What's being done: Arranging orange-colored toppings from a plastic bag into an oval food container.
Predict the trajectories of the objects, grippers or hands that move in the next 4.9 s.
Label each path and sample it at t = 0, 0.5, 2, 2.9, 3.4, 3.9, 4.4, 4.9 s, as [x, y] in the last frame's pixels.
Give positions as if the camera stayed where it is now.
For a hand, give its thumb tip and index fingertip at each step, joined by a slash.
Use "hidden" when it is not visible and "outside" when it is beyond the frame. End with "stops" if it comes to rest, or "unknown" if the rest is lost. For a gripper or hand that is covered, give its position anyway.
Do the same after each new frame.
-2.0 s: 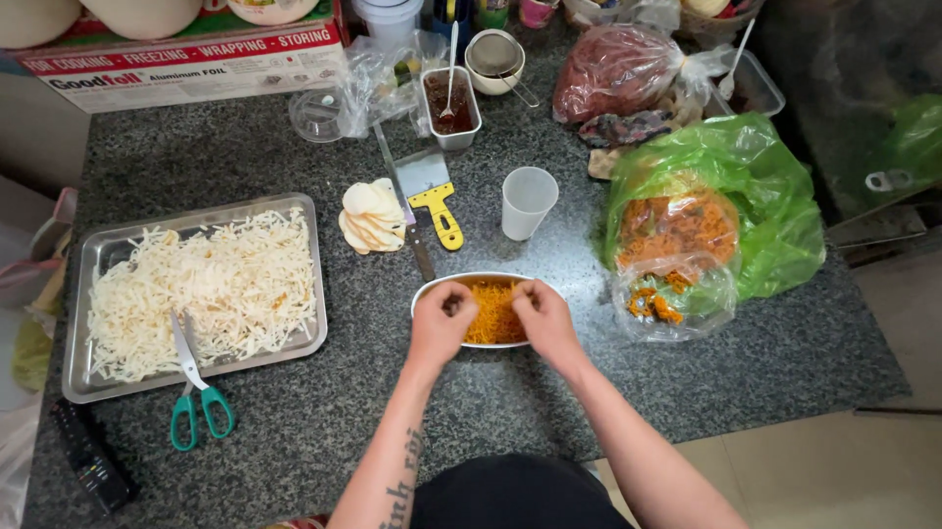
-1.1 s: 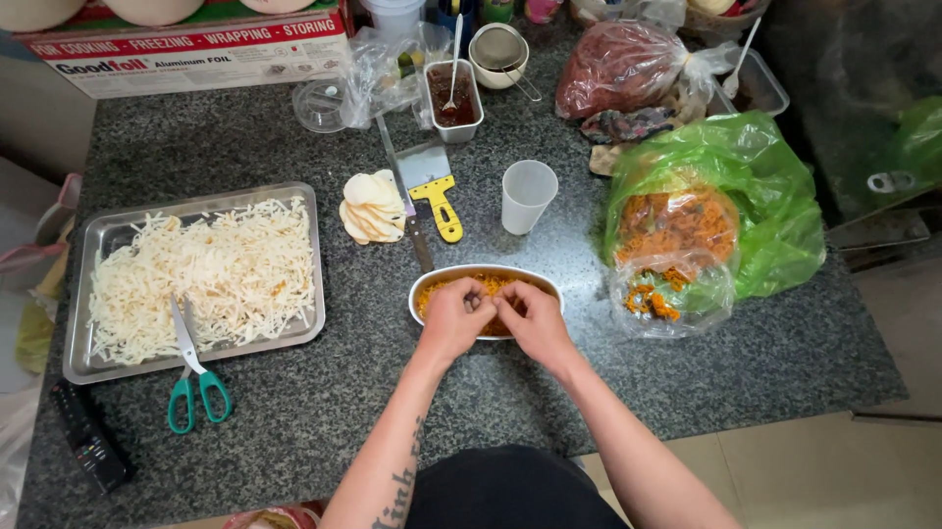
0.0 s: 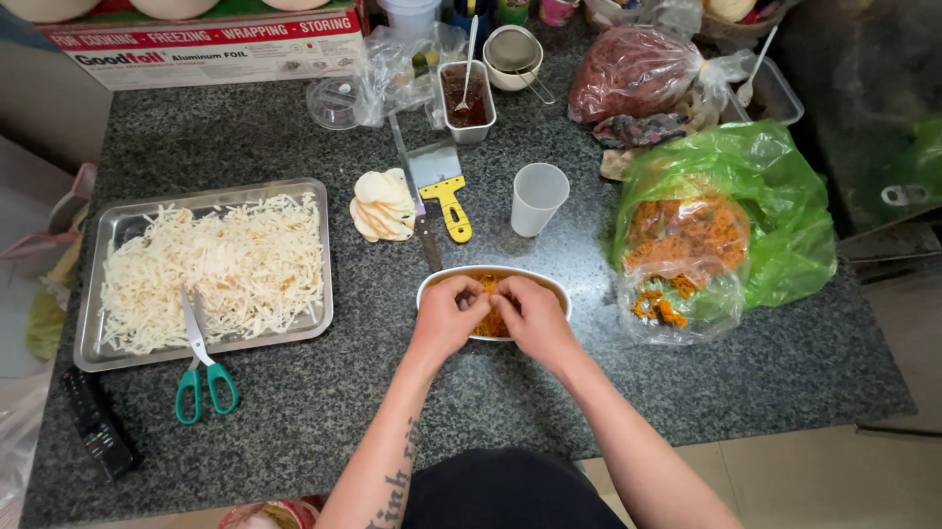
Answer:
left hand: [488, 305]/[483, 299] [485, 303]/[484, 294] [486, 301]/[486, 298] [466, 285]/[468, 277] [468, 307]/[471, 301] [487, 296]/[490, 288] [496, 304]/[498, 296] [483, 295]/[486, 295]
right hand: [494, 301]/[495, 297] [495, 299]/[496, 295] [496, 298]/[493, 292] [521, 292]/[519, 289] [509, 309]/[517, 304] [531, 282]/[515, 264] [518, 273]/[504, 253] [495, 290]/[494, 288]

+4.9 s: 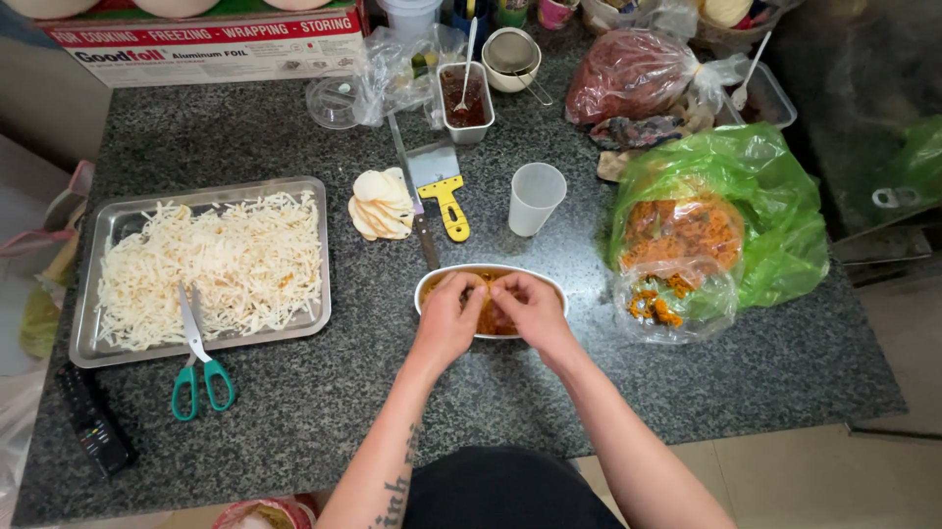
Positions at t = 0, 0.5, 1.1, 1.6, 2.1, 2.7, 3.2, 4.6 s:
right hand: [494, 290]/[494, 288] [498, 284]/[495, 281] [495, 289]/[496, 285] [496, 293]/[496, 289] [500, 290]/[497, 293] [515, 282]/[508, 289] [506, 287]/[501, 298] [506, 285]/[501, 297]

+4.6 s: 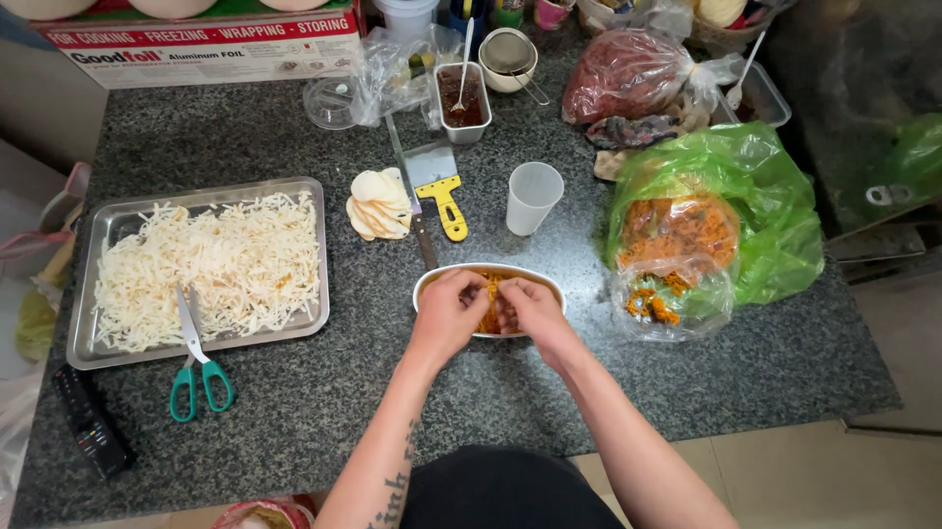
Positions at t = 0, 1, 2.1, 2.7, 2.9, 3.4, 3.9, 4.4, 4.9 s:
left hand: [488, 298]/[489, 291] [472, 299]/[472, 301] [489, 292]/[489, 281] [474, 283]/[476, 284] [486, 297]/[485, 288] [490, 303]/[486, 299] [475, 289]/[476, 282] [489, 293]/[489, 295] [490, 304]/[486, 298]
right hand: [503, 284]/[498, 295] [532, 273]/[504, 272] [493, 291]/[493, 285] [510, 283]/[505, 283] [504, 289]/[501, 285] [507, 284]/[503, 286] [509, 292]/[503, 287] [501, 285]/[497, 287] [502, 279]/[499, 282]

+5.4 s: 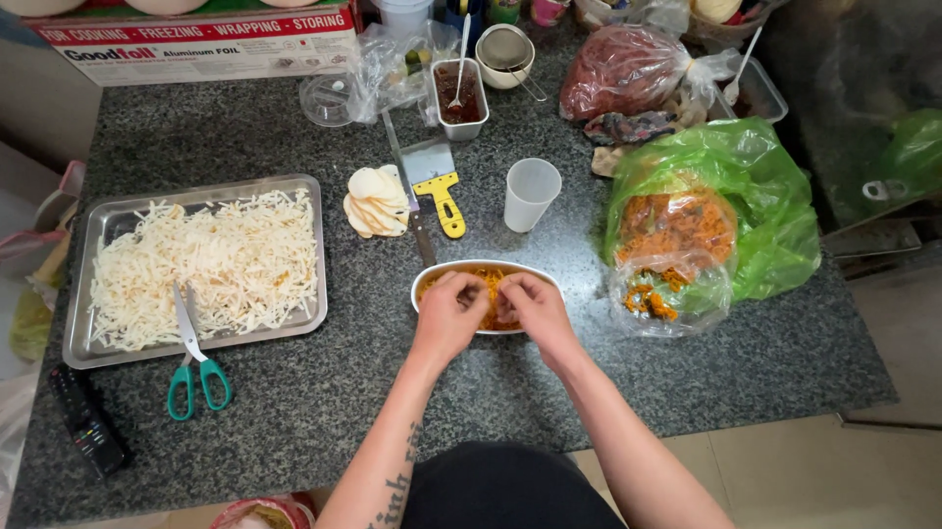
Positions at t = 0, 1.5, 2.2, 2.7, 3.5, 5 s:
left hand: [488, 299]/[486, 292] [486, 301]/[482, 297] [491, 305]/[484, 307] [470, 292]/[471, 287] [479, 300]/[484, 285] [485, 294]/[485, 290]
right hand: [505, 285]/[498, 291] [491, 307]/[491, 301] [497, 303]/[501, 299] [515, 293]/[513, 295] [513, 291]/[502, 280] [498, 288]/[494, 289]

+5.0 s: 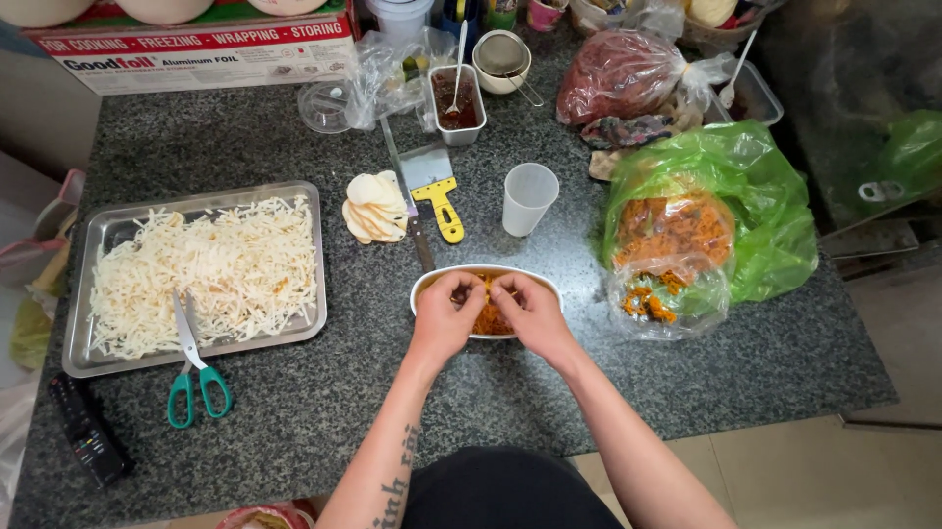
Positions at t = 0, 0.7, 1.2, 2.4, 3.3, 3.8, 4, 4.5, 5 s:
white oval food container: [486, 301] [486, 301] [486, 301] [486, 301] [486, 301] [486, 301] [486, 301] [486, 301] [468, 282]
clump of orange shredded topping: [636, 301] [636, 301] [636, 301] [636, 301] [636, 301] [636, 301] [636, 301] [636, 301] [619, 286]
left hand: [483, 296]/[483, 292] [482, 297]/[483, 295] [488, 295]/[487, 290] [482, 295]/[482, 296] [453, 290]/[453, 295] [432, 279]/[439, 280] [437, 287]/[441, 285] [453, 289]/[456, 286] [414, 300]/[389, 284]
right hand: [496, 290]/[492, 292] [500, 291]/[497, 283] [498, 294]/[496, 287] [501, 285]/[495, 284] [515, 295]/[512, 298] [522, 277]/[511, 275] [517, 282]/[509, 280] [522, 289]/[512, 273] [594, 279]/[592, 272]

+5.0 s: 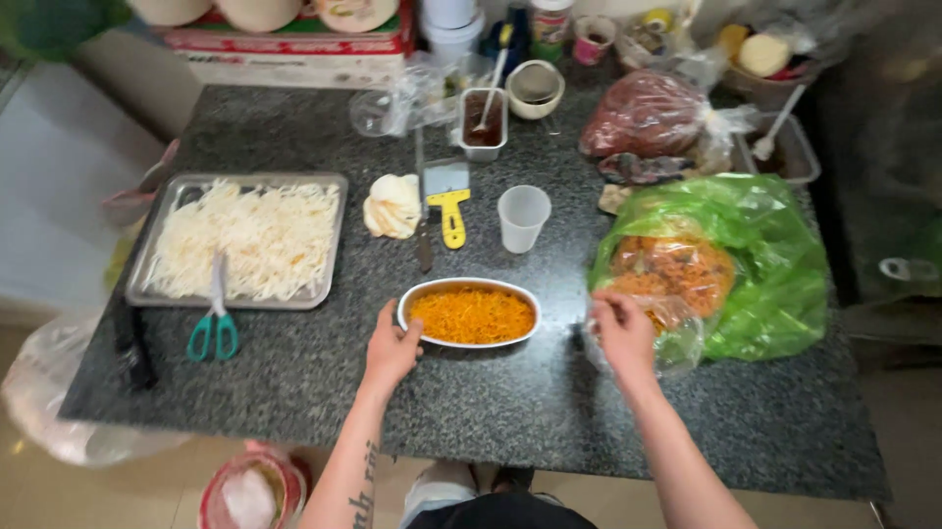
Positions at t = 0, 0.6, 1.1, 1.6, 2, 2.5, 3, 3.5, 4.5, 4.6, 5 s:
white oval food container: [469, 313] [464, 335] [478, 333] [525, 325] stops
clump of orange shredded topping: [615, 325] [601, 308] [604, 296] [537, 303] [523, 307] [521, 310] [531, 320] stops
left hand: [418, 325]/[394, 308] [407, 339]/[396, 315] [420, 348]/[404, 330] [464, 321]/[451, 295] [509, 314]/[516, 304] [495, 308]/[498, 301] [496, 316]/[501, 305] [503, 310]/[505, 300] stops
right hand: [599, 305]/[597, 298] [581, 338]/[589, 302] [595, 300]/[594, 293] [532, 301]/[527, 292] [515, 298]/[511, 299] [520, 298]/[510, 297] [528, 300]/[527, 301] [527, 299]/[515, 300] [518, 307]/[513, 305] [514, 311]/[514, 308] [526, 302]/[522, 311]

